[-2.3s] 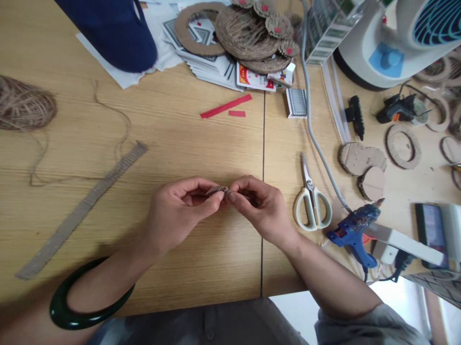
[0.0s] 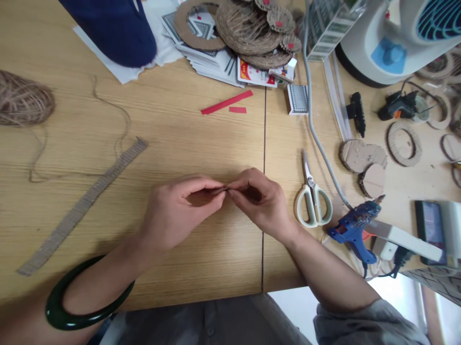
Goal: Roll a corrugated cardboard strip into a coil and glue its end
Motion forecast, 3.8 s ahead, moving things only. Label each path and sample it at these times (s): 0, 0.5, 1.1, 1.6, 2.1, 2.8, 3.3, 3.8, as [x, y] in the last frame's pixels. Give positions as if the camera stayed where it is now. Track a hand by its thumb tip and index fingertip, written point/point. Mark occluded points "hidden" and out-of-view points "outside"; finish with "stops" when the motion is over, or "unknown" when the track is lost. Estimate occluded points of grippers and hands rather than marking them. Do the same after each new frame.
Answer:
left hand: [223, 192]/[227, 188] [226, 196]/[228, 192] [226, 194]/[224, 195] [226, 195]/[226, 194] [225, 192]/[229, 191] [227, 196]/[230, 194] [227, 197]/[228, 198] [230, 201]/[228, 202]
right hand: [229, 190]/[228, 193] [228, 193]/[224, 193] [229, 192]/[229, 196] [228, 192]/[231, 198] [224, 190]/[233, 191] [229, 191]/[238, 197] [228, 192]/[228, 192] [229, 197]/[234, 198]

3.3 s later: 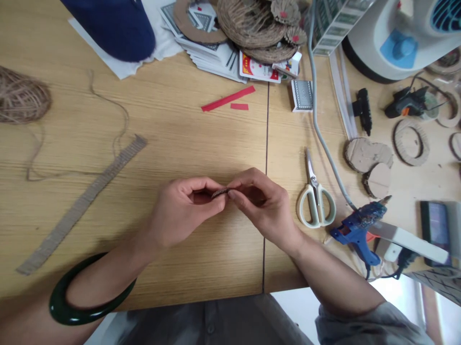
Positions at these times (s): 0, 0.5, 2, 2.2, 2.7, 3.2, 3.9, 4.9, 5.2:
narrow corrugated cardboard strip: [225, 191] [227, 193] [229, 192] [230, 193] [231, 183] [221, 177] [231, 221] [209, 289] [211, 286]
left hand: [228, 197]/[229, 198] [232, 201]/[230, 202] [229, 197]/[231, 198] [231, 200]/[232, 200] [215, 183]/[211, 187] [214, 180]/[210, 180] [239, 231]/[238, 230] [215, 301]/[218, 282] [218, 288]/[213, 283]
right hand: [230, 192]/[230, 192] [231, 197]/[236, 198] [232, 192]/[237, 196] [231, 193]/[237, 197] [300, 142]/[279, 154] [242, 181]/[233, 164] [233, 225]/[239, 225] [204, 297]/[220, 286] [208, 299]/[217, 277]

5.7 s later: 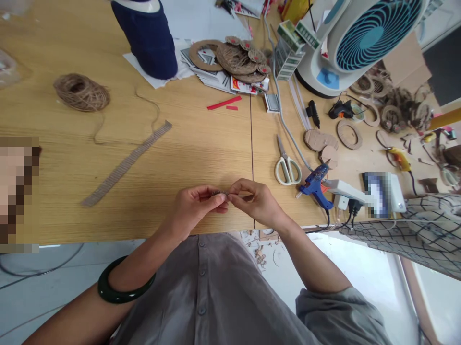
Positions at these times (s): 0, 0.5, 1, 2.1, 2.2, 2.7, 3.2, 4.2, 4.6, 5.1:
narrow corrugated cardboard strip: [225, 196] [229, 186] [217, 173] [207, 170] [207, 170] [206, 172] [199, 175] [195, 182] [199, 182] [221, 149]
short corrugated cardboard offcut: hidden hidden hidden hidden hidden hidden [221, 161] [224, 147] [268, 145] [268, 142]
white-handled scissors: [286, 162] [285, 162] [287, 162] [219, 211] [219, 211] [220, 210] [220, 212] [287, 158] stops
left hand: [229, 194]/[226, 197] [222, 184]/[219, 188] [210, 173]/[207, 177] [204, 170]/[202, 175] [203, 170]/[201, 176] [204, 170]/[204, 176] [207, 172]/[207, 178] [201, 179]/[200, 183] [205, 179]/[205, 181] [224, 149]/[226, 151]
right hand: [227, 196]/[231, 199] [287, 170]/[285, 167] [286, 164]/[288, 156] [203, 224]/[214, 202] [204, 222]/[213, 202] [206, 221]/[211, 202] [209, 220]/[209, 206] [233, 164]/[223, 155] [283, 161]/[278, 142] [226, 136]/[222, 142]

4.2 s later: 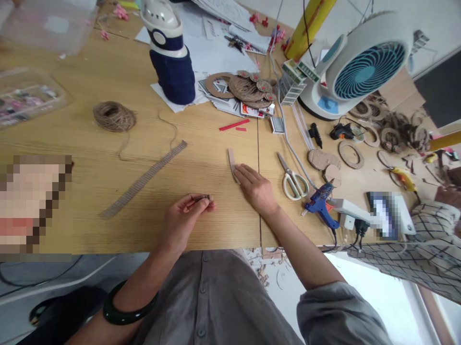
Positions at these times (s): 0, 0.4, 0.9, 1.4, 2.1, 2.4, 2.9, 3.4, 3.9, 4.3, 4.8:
narrow corrugated cardboard strip: [206, 198] [209, 198] [230, 168] [237, 153] [238, 154] [237, 154] [238, 154] [240, 162] [250, 167] [249, 184] [247, 192]
short corrugated cardboard offcut: [233, 165] [274, 164] stops
left hand: [212, 196]/[209, 199] [215, 196]/[215, 198] [234, 168]/[235, 170] [237, 151]/[236, 154] [238, 154]/[236, 155] [236, 153]/[234, 156] [237, 152]/[234, 154] [239, 157]/[238, 160] [246, 161]/[245, 165] [251, 184]/[249, 183] [245, 192]/[244, 191]
right hand: [240, 181]/[231, 172] [287, 179]/[283, 162] [237, 157]/[232, 161] [245, 149]/[240, 154] [244, 151]/[244, 155] [242, 153]/[245, 155] [240, 155]/[242, 156] [251, 149]/[248, 152] [270, 177]/[266, 179] [251, 186]/[252, 187] [248, 195]/[250, 191]

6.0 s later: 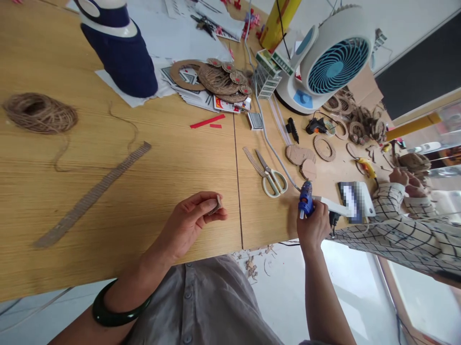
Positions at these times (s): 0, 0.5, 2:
blue hot glue gun: [305, 200] [307, 211] [264, 226]
right hand: [301, 206]/[307, 202] [290, 216]/[287, 215] [244, 240]/[251, 250]

